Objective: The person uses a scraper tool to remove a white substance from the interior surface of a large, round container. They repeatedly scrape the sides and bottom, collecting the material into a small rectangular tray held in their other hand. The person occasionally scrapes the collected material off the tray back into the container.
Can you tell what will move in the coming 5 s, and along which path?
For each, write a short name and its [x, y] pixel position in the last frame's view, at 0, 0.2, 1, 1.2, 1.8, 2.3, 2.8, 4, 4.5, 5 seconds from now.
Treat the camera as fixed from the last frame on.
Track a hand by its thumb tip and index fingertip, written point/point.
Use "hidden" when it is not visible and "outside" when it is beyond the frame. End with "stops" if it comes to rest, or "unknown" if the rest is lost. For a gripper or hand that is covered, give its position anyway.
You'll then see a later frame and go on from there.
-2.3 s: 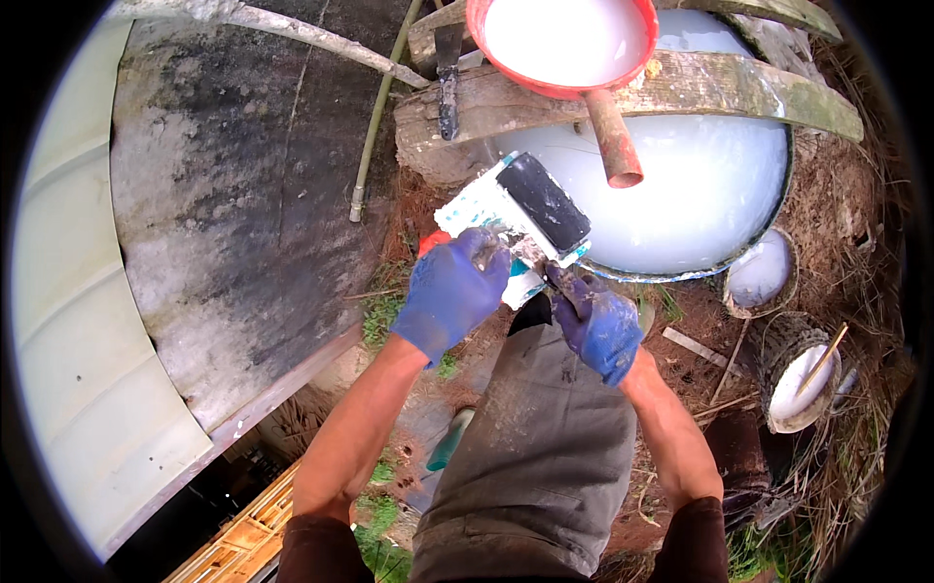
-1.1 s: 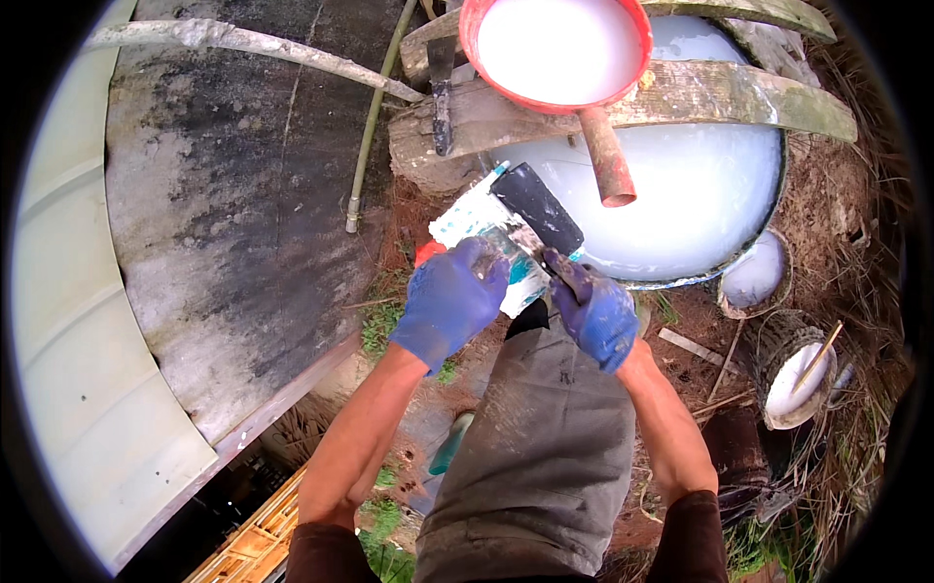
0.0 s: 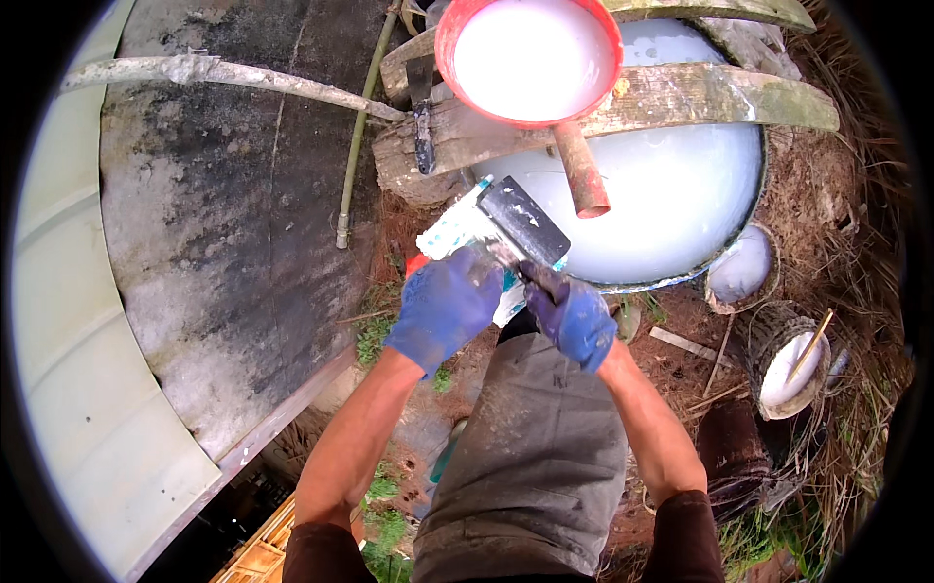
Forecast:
white-crusted teal tray tool with black roller and handle: [489, 240] [490, 237] [470, 235] [475, 229] [480, 241] [490, 244] [513, 266] [563, 281] [566, 281] [559, 285]
metal scraper with dark handle: [522, 267] [524, 247] [509, 270] [505, 226] [515, 243] [532, 265] [543, 289] [544, 270] [547, 260] [549, 271]
left hand: [498, 274]/[480, 264] [496, 273]/[478, 263] [487, 279]/[470, 265] [494, 272]/[478, 261] [510, 281]/[487, 279] [486, 267]/[498, 275] [504, 307]/[527, 318] [620, 274]/[636, 266] [632, 269]/[649, 260] [621, 270]/[638, 259]
right hand: [531, 278]/[521, 252] [529, 276]/[525, 257] [513, 277]/[508, 250] [519, 259]/[513, 237] [526, 277]/[519, 250] [537, 286]/[534, 261] [539, 318]/[540, 284] [564, 284]/[565, 271] [551, 292]/[559, 296] [562, 282]/[567, 275]

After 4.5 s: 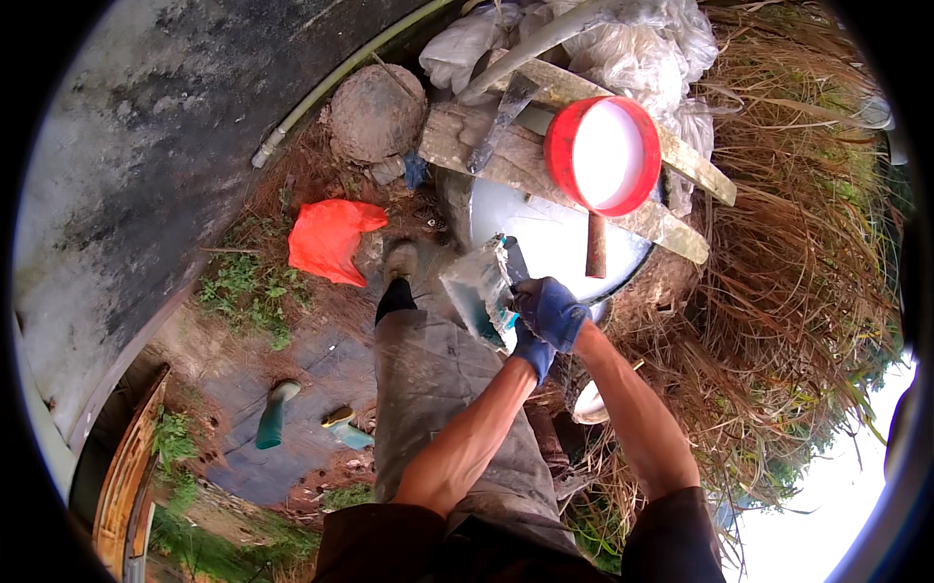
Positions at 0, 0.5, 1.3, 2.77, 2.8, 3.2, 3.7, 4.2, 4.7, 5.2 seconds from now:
metal scraper with dark handle: [520, 280] [518, 288] [517, 289] [508, 305] [506, 302] [503, 308] [496, 315] [496, 304] [507, 281] [512, 290]
left hand: [546, 297]/[556, 294] [539, 295]/[550, 291] [529, 299]/[543, 291] [516, 324]/[526, 329] [514, 325]/[523, 331] [509, 322]/[526, 324] [505, 321]/[522, 319] [524, 317]/[533, 322] stops
right hand: [519, 304]/[518, 308] [531, 300]/[527, 294] [527, 304]/[530, 301] [517, 319]/[510, 310] [518, 316]/[510, 308] [520, 327]/[515, 314] [507, 339]/[507, 329] [500, 323]/[500, 316] [510, 297]/[503, 290] [514, 299]/[516, 291]

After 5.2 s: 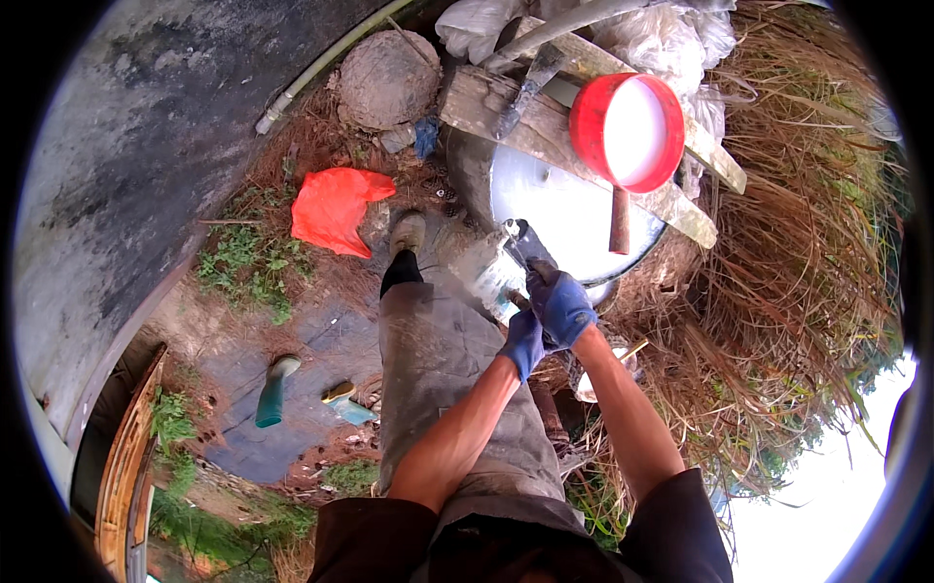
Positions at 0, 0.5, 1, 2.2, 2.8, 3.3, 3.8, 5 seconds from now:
white-crusted teal tray tool with black roller and handle: [504, 267] [501, 269] [529, 254] [583, 220] [605, 252] [582, 292] [545, 281] [566, 305]
metal scraper with dark handle: [531, 264] [562, 248] [580, 262] [571, 278] [604, 302] [582, 329] [545, 308] [542, 315]
left hand: [539, 294]/[555, 299] [537, 301]/[544, 312] [560, 275]/[562, 292] [569, 263]/[561, 268] [580, 281]/[570, 289] [572, 308]/[561, 314] [542, 305]/[524, 299] [601, 265]/[592, 267]
right hand: [533, 273]/[534, 265] [566, 258]/[563, 253] [580, 266]/[574, 264] [575, 286]/[566, 285] [602, 315]/[598, 305] [578, 351]/[584, 333] [546, 327]/[545, 310] [528, 337]/[544, 322]

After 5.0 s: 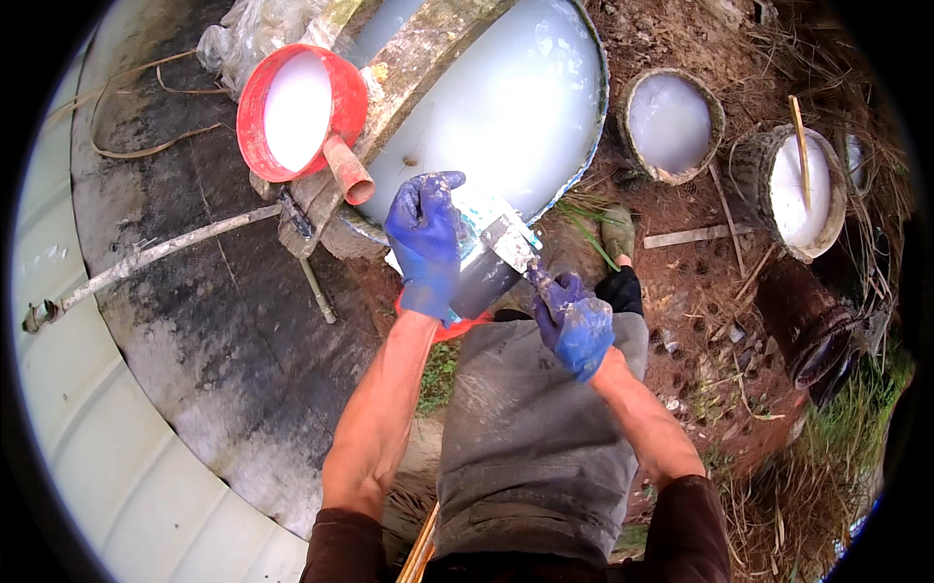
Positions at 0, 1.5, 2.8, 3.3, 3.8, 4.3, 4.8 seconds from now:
white-crusted teal tray tool with black roller and handle: [474, 258] [461, 259] [456, 251] [468, 239] [475, 236] [465, 239] [467, 236]
metal scraper with dark handle: [530, 268] [523, 251] [543, 169] [500, 309] [482, 257] [481, 283] [473, 246]
left hand: [437, 182]/[456, 186] [428, 167]/[451, 173] [409, 192]/[432, 200] [428, 202]/[447, 208] [420, 201]/[433, 205] [410, 212]/[425, 215] [413, 217]/[426, 217]
right hand: [543, 303]/[538, 273] [536, 280]/[527, 252] [567, 188]/[562, 174] [510, 333]/[512, 305] [487, 285]/[488, 266] [483, 291]/[486, 278] [478, 272]/[480, 268]

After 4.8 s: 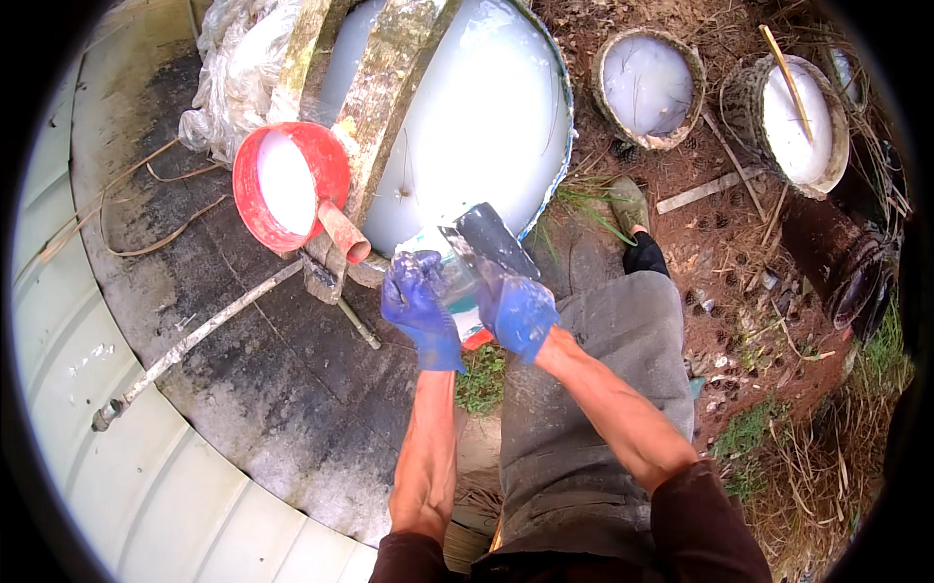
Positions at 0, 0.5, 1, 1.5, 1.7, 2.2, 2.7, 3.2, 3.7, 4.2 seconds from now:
white-crusted teal tray tool with black roller and handle: [463, 262] [462, 257] [444, 266] [441, 263] [447, 268] [458, 261] [463, 214] [470, 189] [459, 234] [469, 222]
metal scraper with dark handle: [474, 265] [466, 251] [481, 258] [472, 245] [496, 278] [499, 298] [497, 257] [534, 220] [477, 229] [530, 204]
left hand: [409, 259]/[422, 253] [414, 269]/[428, 262] [439, 285]/[457, 279] [453, 286]/[466, 281] [433, 289]/[449, 282] [410, 252]/[428, 250] [452, 114]/[443, 132] [420, 151]/[426, 156] [415, 200]/[424, 200] [424, 164]/[433, 170]
right hand: [484, 289]/[487, 283] [479, 286]/[482, 278] [498, 270]/[497, 271] [493, 255]/[490, 258] [515, 289]/[511, 296] [506, 315]/[508, 304] [495, 251]/[505, 258] [528, 240]/[529, 248] [494, 241]/[499, 245] [535, 218]/[539, 209]

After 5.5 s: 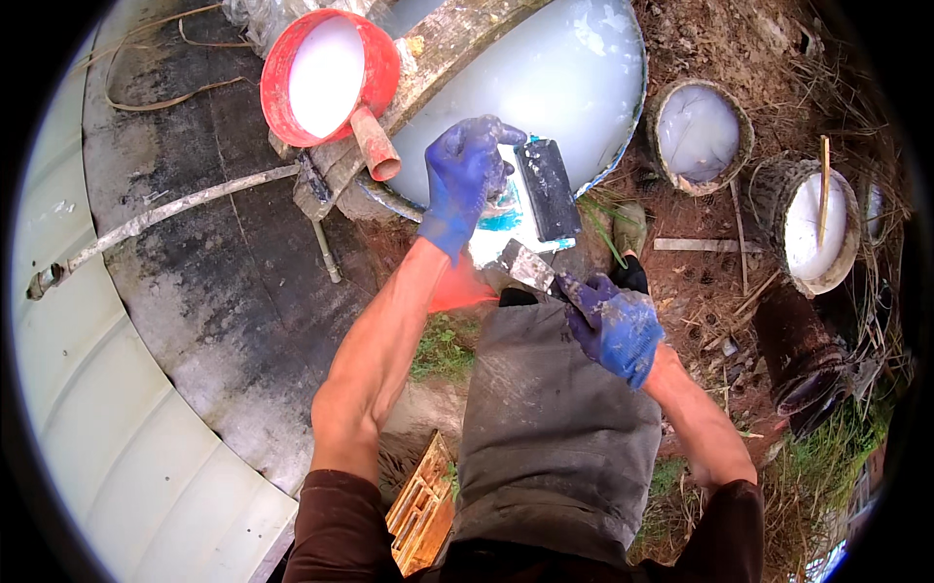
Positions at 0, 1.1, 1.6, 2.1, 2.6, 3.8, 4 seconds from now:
white-crusted teal tray tool with black roller and handle: [517, 198] [524, 194] [520, 196] [520, 194] [513, 199] [509, 134] [494, 146]
metal scraper with dark handle: [552, 283] [506, 228] [513, 275] [542, 275] [521, 279] [604, 193] [602, 192]
left hand: [495, 123]/[514, 137] [490, 114]/[505, 130] [483, 114]/[498, 131] [492, 113]/[509, 129] [481, 115]/[499, 130] [594, 106]/[575, 117] [583, 106]/[572, 121]
right hand: [568, 306]/[559, 275] [522, 271]/[513, 242] [523, 288]/[522, 262] [557, 305]/[555, 273] [538, 305]/[536, 272] [607, 199]/[594, 207] [609, 179]/[588, 184]

